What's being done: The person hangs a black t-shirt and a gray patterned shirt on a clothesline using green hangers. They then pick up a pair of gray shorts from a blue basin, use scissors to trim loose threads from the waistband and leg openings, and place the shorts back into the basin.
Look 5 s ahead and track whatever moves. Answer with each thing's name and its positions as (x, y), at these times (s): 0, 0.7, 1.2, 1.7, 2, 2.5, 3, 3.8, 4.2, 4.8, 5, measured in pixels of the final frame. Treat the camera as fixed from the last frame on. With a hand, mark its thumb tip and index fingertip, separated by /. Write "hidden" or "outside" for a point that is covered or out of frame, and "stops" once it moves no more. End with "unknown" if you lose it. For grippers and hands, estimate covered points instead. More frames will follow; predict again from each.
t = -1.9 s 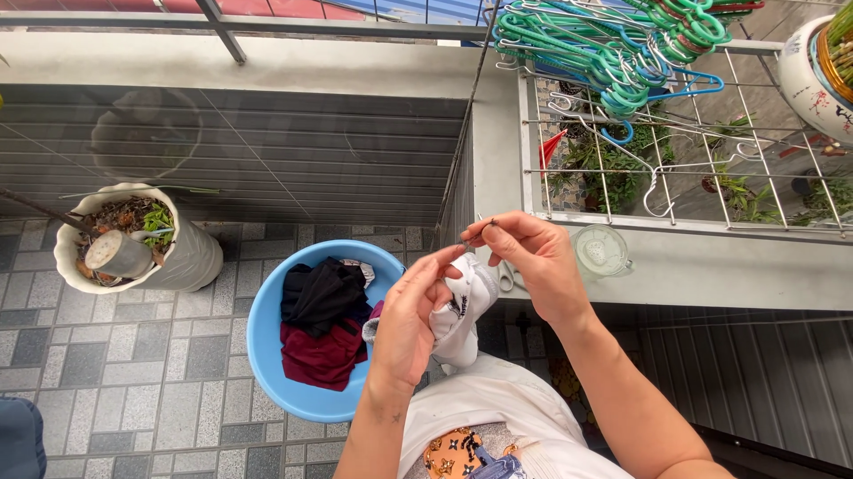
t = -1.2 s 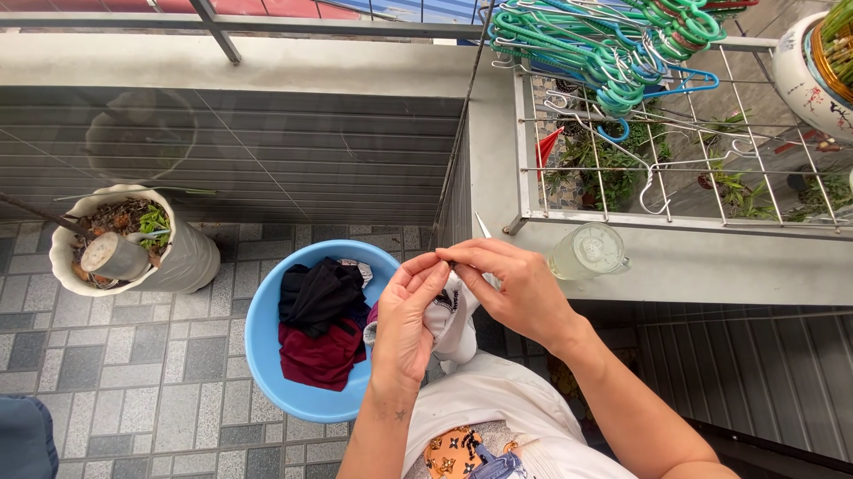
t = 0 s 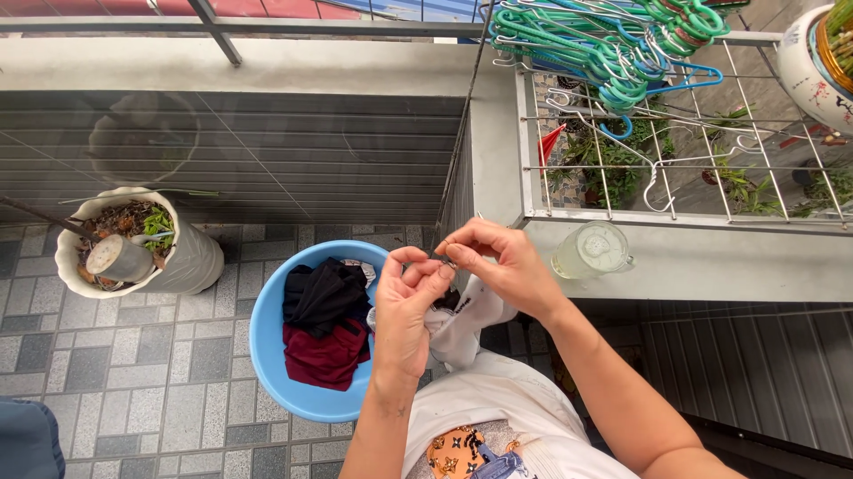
light gray shorts: (462, 319) (449, 319) (453, 320) (462, 321) (486, 304) (505, 286) (456, 268) (453, 311) (453, 308) (446, 303) (445, 303)
glass mug with pale drink: (592, 253) (592, 253) (592, 253) (592, 253) (592, 253) (592, 253) (592, 253) (590, 249) (633, 250) (706, 247) (704, 250)
left hand: (448, 271)/(426, 257) (442, 266)/(432, 249) (436, 267)/(441, 260) (438, 260)/(451, 263) (469, 249)/(482, 253) (486, 235)/(498, 241) (404, 196)/(422, 196) (394, 243)/(412, 242) (394, 249)/(414, 250) stops
right hand: (446, 253)/(443, 260) (450, 261)/(437, 260) (457, 266)/(459, 260) (459, 257)/(459, 258) (502, 228)/(497, 224) (690, 132)/(683, 121) (584, 158)/(570, 138) (568, 266)/(610, 212) (612, 259)/(660, 223) (686, 248)/(744, 225) (686, 249)/(745, 227)

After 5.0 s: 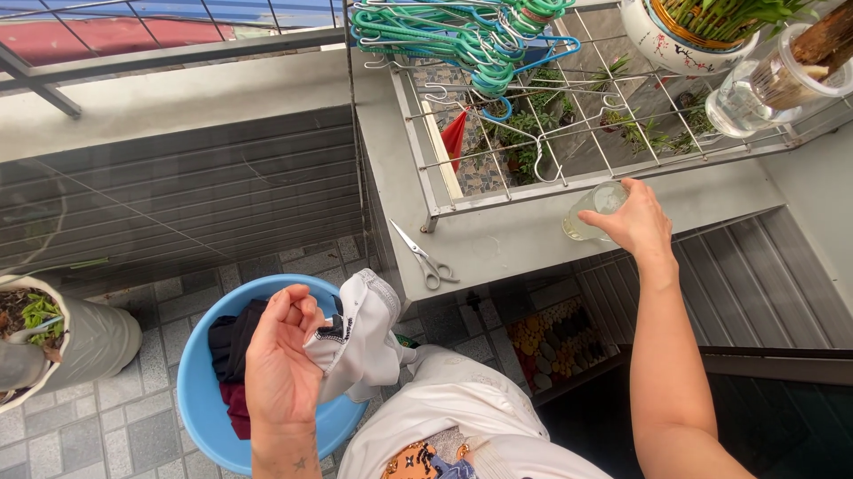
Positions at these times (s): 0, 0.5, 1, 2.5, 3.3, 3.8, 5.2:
light gray shorts: (359, 338) (361, 345) (286, 355) outside outside (245, 448) (201, 429)
glass mug with pale drink: (596, 212) (535, 293) stops
left hand: (283, 296)/(304, 293) (271, 290)/(291, 281) (153, 362)/(165, 318) outside outside (224, 422)/(223, 393) (191, 408)/(178, 393)
right hand: (581, 214)/(625, 182) (512, 227)/(540, 162) (271, 323)/(274, 314) outside/(110, 448) (127, 444)/(139, 446) (167, 368)/(185, 369) (438, 269)/(441, 251)

